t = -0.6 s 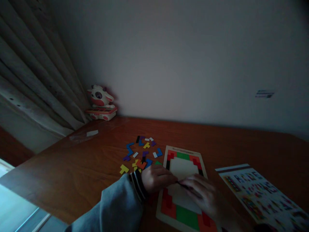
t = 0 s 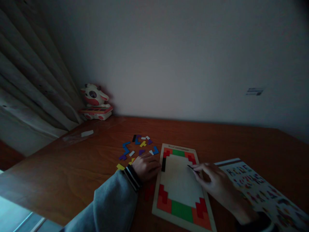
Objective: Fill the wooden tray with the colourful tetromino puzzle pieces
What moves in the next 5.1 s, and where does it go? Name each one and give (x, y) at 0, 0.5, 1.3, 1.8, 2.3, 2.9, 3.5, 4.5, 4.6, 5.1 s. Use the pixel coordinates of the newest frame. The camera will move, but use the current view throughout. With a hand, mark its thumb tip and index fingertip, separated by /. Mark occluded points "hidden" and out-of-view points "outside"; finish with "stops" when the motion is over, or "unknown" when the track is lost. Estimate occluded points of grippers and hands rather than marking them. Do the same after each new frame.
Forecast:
black puzzle piece: (141, 157) (141, 157) (141, 157) (141, 157) (142, 156) (143, 156) (168, 164) stops
left hand: (160, 167)/(160, 166) (160, 168)/(160, 168) (141, 158)/(146, 151) (142, 160)/(143, 150) (143, 158)/(143, 154) (145, 161)/(146, 150) (171, 175)/(171, 166) (163, 164)/(165, 158) (161, 164)/(163, 159) (159, 187)/(164, 183)
right hand: (198, 173)/(195, 172) (191, 175)/(189, 168) (194, 170)/(191, 162) (193, 170)/(191, 161) (199, 165)/(198, 159) (201, 163)/(201, 159) (199, 163)/(198, 160) (200, 165)/(198, 161) (200, 166)/(198, 162) (211, 208)/(205, 190)

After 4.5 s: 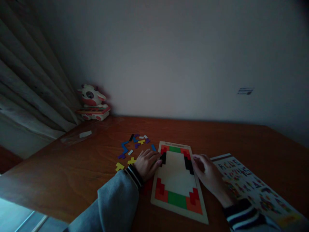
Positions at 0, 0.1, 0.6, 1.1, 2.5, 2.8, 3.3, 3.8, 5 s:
yellow T-shaped puzzle piece: (132, 169) (132, 169) (132, 169) (132, 169) hidden (131, 173) (132, 177) (160, 198) (196, 193)
left hand: (160, 161)/(162, 156) (158, 161)/(161, 157) (156, 183)/(161, 179) (160, 205)/(163, 183) (133, 180)/(138, 171) (133, 180)/(138, 172) (134, 180)/(137, 171) (159, 210)/(158, 188) (162, 202)/(166, 198)
right hand: (194, 161)/(193, 158) (195, 162)/(192, 159) (203, 199)/(198, 184) (202, 206)/(199, 188) (201, 212)/(200, 191) (193, 214)/(190, 198) (163, 213)/(159, 196) (169, 216)/(160, 202) (203, 205)/(202, 193)

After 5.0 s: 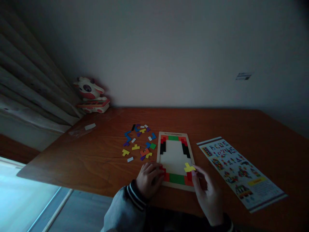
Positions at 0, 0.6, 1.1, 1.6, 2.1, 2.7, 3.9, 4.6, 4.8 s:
yellow T-shaped puzzle piece: (189, 168) (171, 170) stops
yellow T-shaped puzzle piece: (126, 152) (126, 152) (126, 152) (126, 152) (120, 156) (165, 179) (177, 170) (178, 170) (180, 168)
left hand: (162, 176)/(165, 173) (162, 176)/(165, 173) (161, 176)/(164, 173) (128, 158)/(124, 149) (124, 157)/(124, 158) (166, 189)/(164, 170) (173, 189)/(174, 179) stops
right hand: (193, 176)/(193, 168) (176, 173)/(176, 170) (173, 186)/(166, 179) (174, 192)/(171, 183) (174, 193)/(172, 185) (175, 193)/(170, 184) (182, 178)/(178, 169) (183, 178)/(179, 167) (181, 178)/(177, 167)

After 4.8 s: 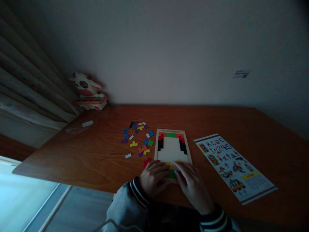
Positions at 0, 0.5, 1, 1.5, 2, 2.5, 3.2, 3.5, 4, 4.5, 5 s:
red Z-shaped puzzle piece: (147, 162) (147, 162) (147, 162) (147, 162) (147, 162) (147, 162) (147, 162) (147, 162) (147, 163) (149, 167) (165, 178)
left hand: (170, 183)/(170, 174) (170, 184)/(170, 174) (170, 183)/(171, 174) (170, 182)/(171, 174) (169, 182)/(171, 177) (157, 175)/(161, 169) (154, 177)/(157, 174) (145, 166)/(147, 161) (147, 167)/(150, 162) (145, 170)/(151, 167) (164, 180)/(166, 179)
right hand: (177, 173)/(174, 163) (178, 174)/(174, 163) (180, 172)/(181, 158) (181, 173)/(179, 162) (181, 175)/(177, 166) (191, 172)/(189, 161) (193, 169)/(189, 161) (191, 170)/(190, 162) (191, 170)/(191, 161) (190, 173)/(188, 166) (172, 184)/(170, 176)

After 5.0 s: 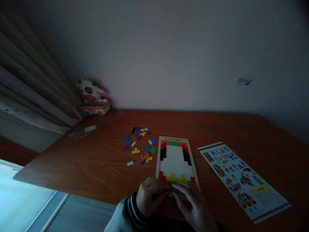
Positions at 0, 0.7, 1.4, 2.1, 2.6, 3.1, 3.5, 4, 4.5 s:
red Z-shaped puzzle piece: (169, 189) (188, 174) (181, 179) (193, 174) (189, 175) (176, 185) (175, 187) (169, 189) (171, 188)
orange puzzle piece: (144, 156) (144, 156) (144, 156) (144, 160) (165, 179) (172, 189) (175, 192) (190, 167) (181, 173)
left hand: (168, 192)/(170, 190) (165, 184)/(168, 180) (151, 172)/(154, 166) (147, 163)/(150, 160) (163, 182)/(166, 178) (170, 192)/(175, 189) (171, 197)/(176, 192) (171, 191)/(173, 187) (172, 194)/(175, 192)
right hand: (176, 196)/(174, 188) (193, 181)/(192, 175) (186, 187)/(184, 181) (198, 185)/(197, 178) (194, 187)/(191, 180) (180, 195)/(178, 192) (182, 196)/(179, 193) (198, 174)/(195, 169) (186, 173)/(183, 170)

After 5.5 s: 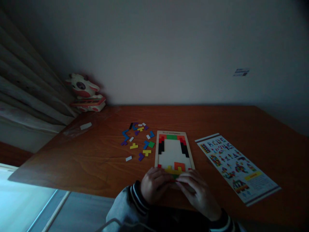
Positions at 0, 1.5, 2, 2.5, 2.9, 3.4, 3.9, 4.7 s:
red Z-shaped puzzle piece: (175, 180) (190, 162) (189, 162) (185, 165) (189, 167) stops
yellow T-shaped puzzle piece: (147, 152) (147, 152) (147, 152) (147, 152) (147, 152) (152, 157) (177, 174) (190, 159)
left hand: (171, 184)/(174, 177) (184, 190)/(185, 176) (184, 190)/(184, 172) (186, 190)/(184, 171) (154, 163)/(158, 157) (150, 160)/(153, 156) (173, 177)/(172, 169) (179, 180)/(181, 180)
right hand: (180, 183)/(178, 181) (190, 165)/(189, 158) (189, 170)/(185, 162) (186, 173)/(180, 165) (189, 171)/(188, 164) (199, 169)/(200, 163) (186, 177)/(183, 170) (192, 159)/(191, 157)

